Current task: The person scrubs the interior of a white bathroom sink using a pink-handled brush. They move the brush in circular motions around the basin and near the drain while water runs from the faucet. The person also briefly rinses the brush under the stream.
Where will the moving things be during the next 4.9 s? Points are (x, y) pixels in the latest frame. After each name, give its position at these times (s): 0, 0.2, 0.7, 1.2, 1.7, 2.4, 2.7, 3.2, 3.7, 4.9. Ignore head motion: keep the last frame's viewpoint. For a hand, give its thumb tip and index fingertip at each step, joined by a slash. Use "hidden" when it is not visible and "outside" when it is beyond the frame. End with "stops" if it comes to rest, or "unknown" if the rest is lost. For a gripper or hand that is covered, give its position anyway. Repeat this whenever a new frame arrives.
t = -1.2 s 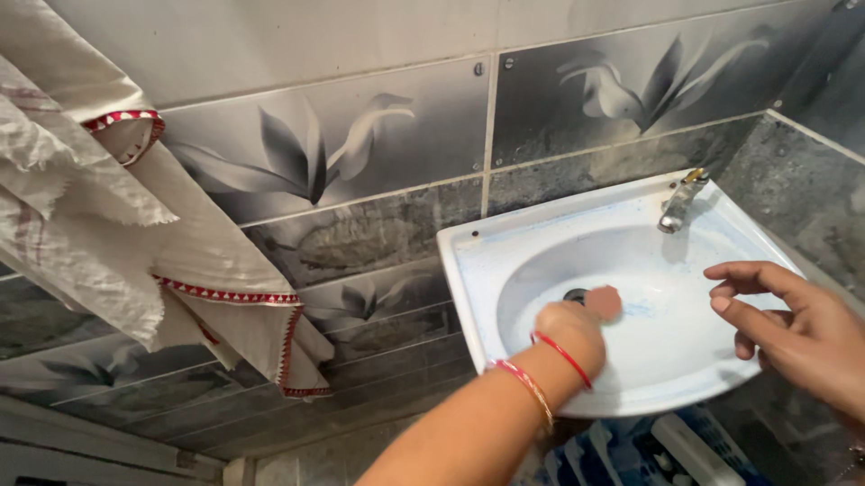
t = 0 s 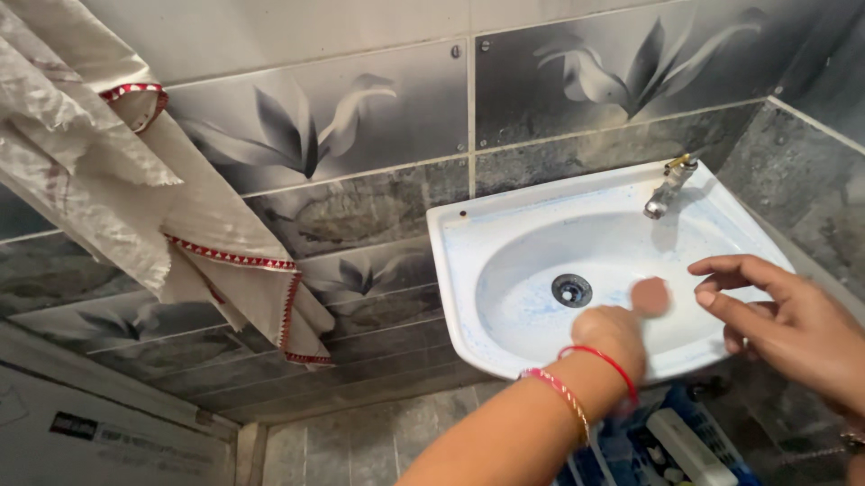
pink-handled scrub brush: (645, 302) (583, 292) (577, 308) (581, 314) (585, 319) (643, 285) (573, 318) (580, 330) (574, 314) (572, 262)
left hand: (616, 373)/(616, 341) (569, 349)/(567, 333) (568, 371)/(560, 348) (584, 331)/(562, 311) (611, 379)/(613, 382) (453, 228)/(463, 218) (458, 227)/(466, 219) (503, 246)/(509, 236) (504, 246)/(509, 235) (494, 246)/(498, 234)
right hand: (706, 302)/(696, 281) (713, 301)/(706, 281) (670, 315)/(665, 296) (575, 309)/(563, 317) (612, 329)/(619, 322) (658, 302)/(660, 290) (597, 333)/(614, 327) (616, 350)/(611, 333) (597, 329)/(604, 318) (582, 310)/(589, 284)

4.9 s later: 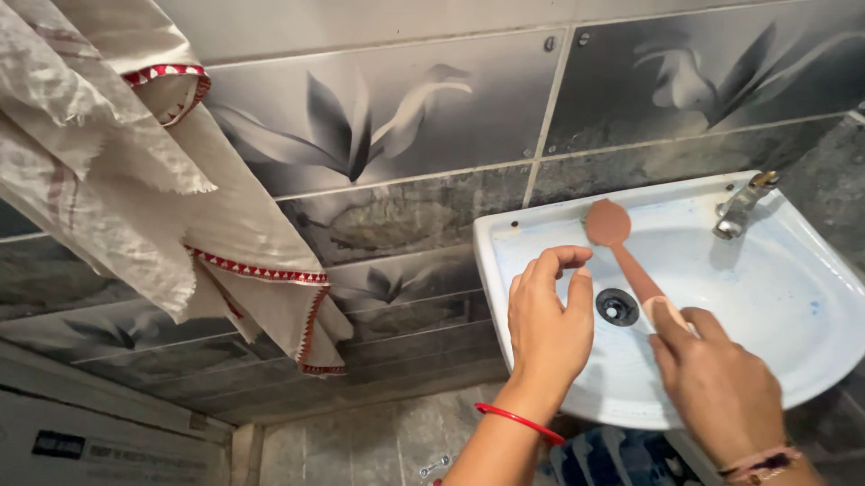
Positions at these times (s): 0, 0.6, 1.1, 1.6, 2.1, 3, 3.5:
pink-handled scrub brush: (643, 286) (690, 271) (676, 274) (601, 290) (576, 315) (586, 333) (614, 347)
left hand: (583, 276)/(584, 260) (589, 269)/(592, 253) (587, 270)/(590, 255) (563, 268)/(566, 254) (566, 280)/(568, 263) (507, 309)/(507, 287) (549, 368)/(544, 343)
right hand: (658, 342)/(662, 312) (695, 307)/(698, 290) (682, 294)/(683, 285) (609, 305)/(593, 304) (580, 324)/(562, 320) (634, 384)/(613, 325) (681, 375)/(654, 338)

